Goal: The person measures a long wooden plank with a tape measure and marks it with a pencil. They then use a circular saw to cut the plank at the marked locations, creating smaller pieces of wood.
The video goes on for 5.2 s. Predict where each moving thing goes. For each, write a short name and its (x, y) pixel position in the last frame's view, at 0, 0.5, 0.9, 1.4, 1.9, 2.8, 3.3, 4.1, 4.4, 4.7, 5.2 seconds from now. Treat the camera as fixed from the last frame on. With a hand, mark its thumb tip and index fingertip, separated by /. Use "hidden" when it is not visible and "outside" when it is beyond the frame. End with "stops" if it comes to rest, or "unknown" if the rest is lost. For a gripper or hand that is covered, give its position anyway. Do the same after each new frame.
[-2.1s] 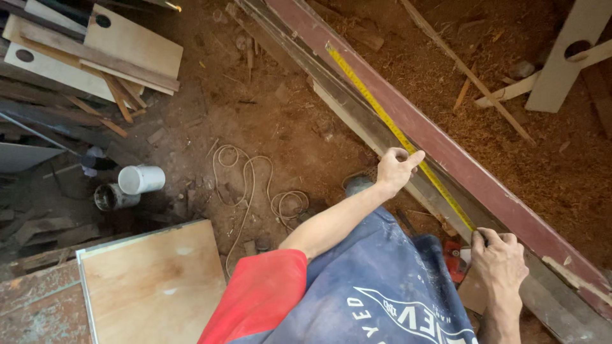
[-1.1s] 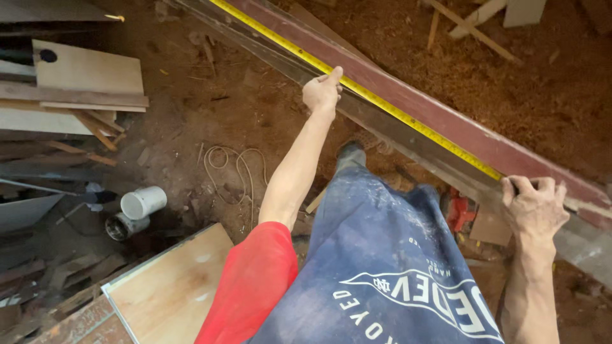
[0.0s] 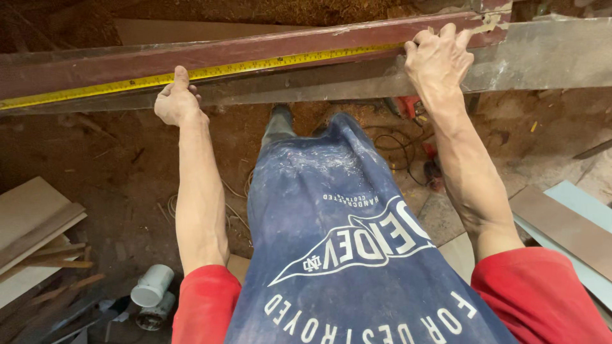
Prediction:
yellow and black tape measure: (406, 47) (361, 124) (357, 137) (338, 138) (373, 176) (411, 226) stops
long red-painted wooden plank: (239, 53) (239, 53) (239, 53) (239, 53) (239, 53) (239, 53) (239, 53) (239, 53) (239, 53) (260, 58) (260, 66)
red and grey circular saw: (433, 167) (433, 167) (433, 167) (433, 167) (433, 167) (433, 167) (453, 172) (476, 213) (494, 195) (486, 156) (499, 150)
left hand: (180, 67)/(181, 85) (290, 92)/(282, 90) (308, 78)/(297, 13) (363, 118)/(362, 110) (399, 171)/(390, 165) (437, 193)/(429, 191) (409, 187)/(402, 187) (435, 157)/(430, 153) (382, 88)/(380, 77) (337, 71)/(330, 18) (328, 81)/(331, 39)
right hand: (407, 47)/(417, 43) (355, 123)/(367, 104) (372, 110)/(381, 107) (383, 143)/(375, 137) (420, 192)/(412, 189) (419, 174)/(421, 170) (439, 170)/(441, 165) (474, 214)/(476, 215) (487, 208)/(498, 199) (474, 183)/(485, 173) (482, 181)/(498, 166)

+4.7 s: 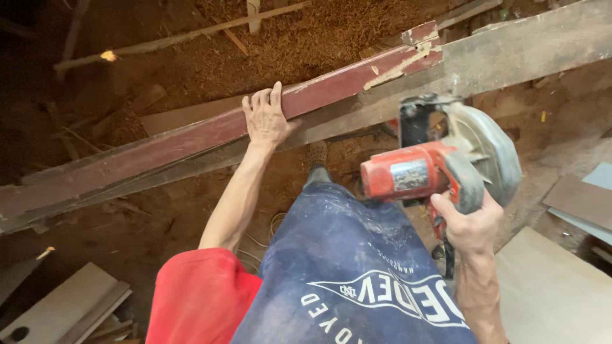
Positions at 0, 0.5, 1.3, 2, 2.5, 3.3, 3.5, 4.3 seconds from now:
long red-painted wooden plank: (225, 129) (229, 134) (230, 112) (233, 128) (242, 133) (229, 124) (226, 122) (232, 127)
red and grey circular saw: (449, 167) (456, 159) (449, 171) (428, 185) (433, 187) (389, 136) (388, 132) (391, 123)
left hand: (299, 122)/(278, 83) (295, 132)/(286, 99) (302, 90)/(290, 75) (328, 119)/(330, 95) (314, 123)/(307, 80) (314, 98)/(306, 75) (316, 100)/(304, 75) (313, 116)/(299, 76)
right hand: (437, 196)/(447, 185) (441, 194)/(454, 175) (438, 199)/(449, 185) (434, 222)/(435, 191) (417, 214)/(426, 205) (361, 170)/(373, 147) (352, 168)/(365, 149) (357, 159)/(365, 136)

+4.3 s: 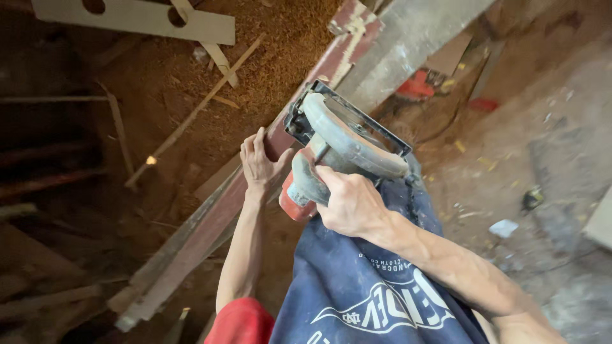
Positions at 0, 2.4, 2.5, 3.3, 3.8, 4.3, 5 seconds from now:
long red-painted wooden plank: (237, 189) (211, 223) (211, 223) (211, 223) (211, 223) (211, 223) (237, 190)
red and grey circular saw: (335, 148) (226, 171) (231, 170) (241, 143) (239, 140) (212, 174) (402, 181)
left hand: (291, 153)/(261, 128) (234, 163)/(209, 196) (237, 165)/(211, 195) (246, 134)/(231, 173) (245, 135)/(230, 172) (218, 213)/(220, 208) (286, 156)/(256, 133)

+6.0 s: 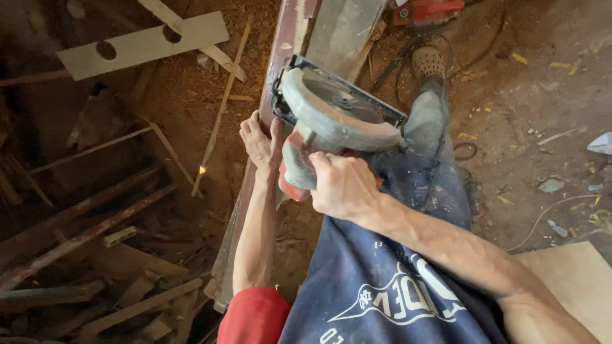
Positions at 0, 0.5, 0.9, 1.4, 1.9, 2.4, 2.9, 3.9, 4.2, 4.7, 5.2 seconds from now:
long red-painted wooden plank: (256, 158) (252, 157) (252, 154) (254, 152) (255, 155) (261, 174) (264, 175) (262, 187) (261, 196) (259, 201) (264, 197)
red and grey circular saw: (325, 124) (319, 115) (317, 114) (314, 108) (301, 103) (289, 97) (276, 94) (328, 64) (438, 18) (473, 31) (471, 42)
left hand: (278, 121)/(256, 110) (274, 120)/(257, 114) (273, 119)/(258, 114) (273, 117)/(259, 112) (264, 119)/(260, 109) (267, 123)/(265, 115) (270, 122)/(270, 120) (274, 121)/(260, 115) (301, 130)/(259, 115) (292, 148)/(274, 122) (299, 142)/(284, 118)
right hand: (314, 182)/(315, 162) (304, 175)/(304, 158) (302, 172)/(303, 156) (296, 167)/(298, 152) (288, 160)/(288, 146) (275, 152)/(276, 136) (266, 145)/(265, 123) (338, 119)/(334, 82) (435, 81)/(436, 38) (477, 88)/(474, 49) (472, 92)/(468, 57)

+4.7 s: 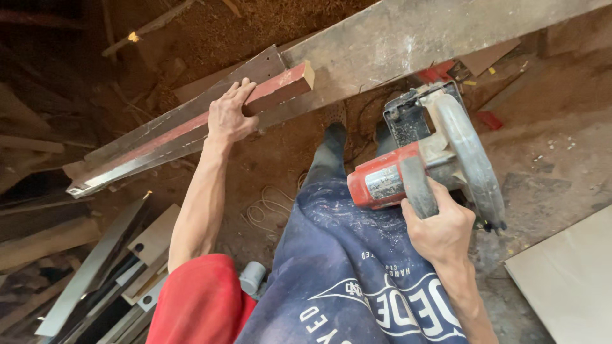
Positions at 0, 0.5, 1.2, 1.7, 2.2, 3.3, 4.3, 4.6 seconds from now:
long red-painted wooden plank: (186, 132) (198, 133) (179, 204) (281, 206) (289, 155) (367, 141) (505, 154) (536, 153)
red and grey circular saw: (430, 162) (425, 160) (460, 157) (397, 142) (394, 127) (430, 200) (497, 187) (493, 182)
left hand: (251, 116)/(251, 82) (262, 116)/(263, 87) (267, 190)/(251, 172) (293, 204)/(282, 193) (306, 165)/(290, 155) (374, 145)/(371, 126) (489, 162)/(488, 140) (523, 162)/(517, 139)
right hand: (405, 198)/(422, 173) (402, 192)/(416, 168) (437, 175)/(450, 155) (396, 174)/(399, 149) (390, 163)/(394, 135) (400, 209)/(420, 194) (470, 178)/(477, 173) (468, 179)/(473, 174)

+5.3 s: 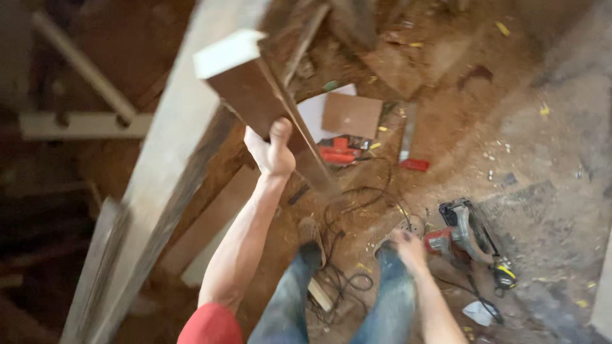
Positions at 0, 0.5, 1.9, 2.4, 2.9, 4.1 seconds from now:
yellow and black tape measure: (504, 276) (504, 276) (504, 276) (504, 276) (504, 276) (236, 261)
long red-painted wooden plank: (273, 115) (63, 331) (13, 273) stops
left hand: (279, 126)/(276, 112) (106, 285)/(117, 282) (264, 281)/(267, 268) (388, 336)/(388, 323) (464, 297)/(460, 288) (198, 261)/(206, 258)
right hand: (396, 229)/(398, 230) (284, 191)/(294, 181) (335, 268)/(327, 274) (428, 312)/(427, 309) (483, 277)/(505, 272) (197, 278)/(205, 259)

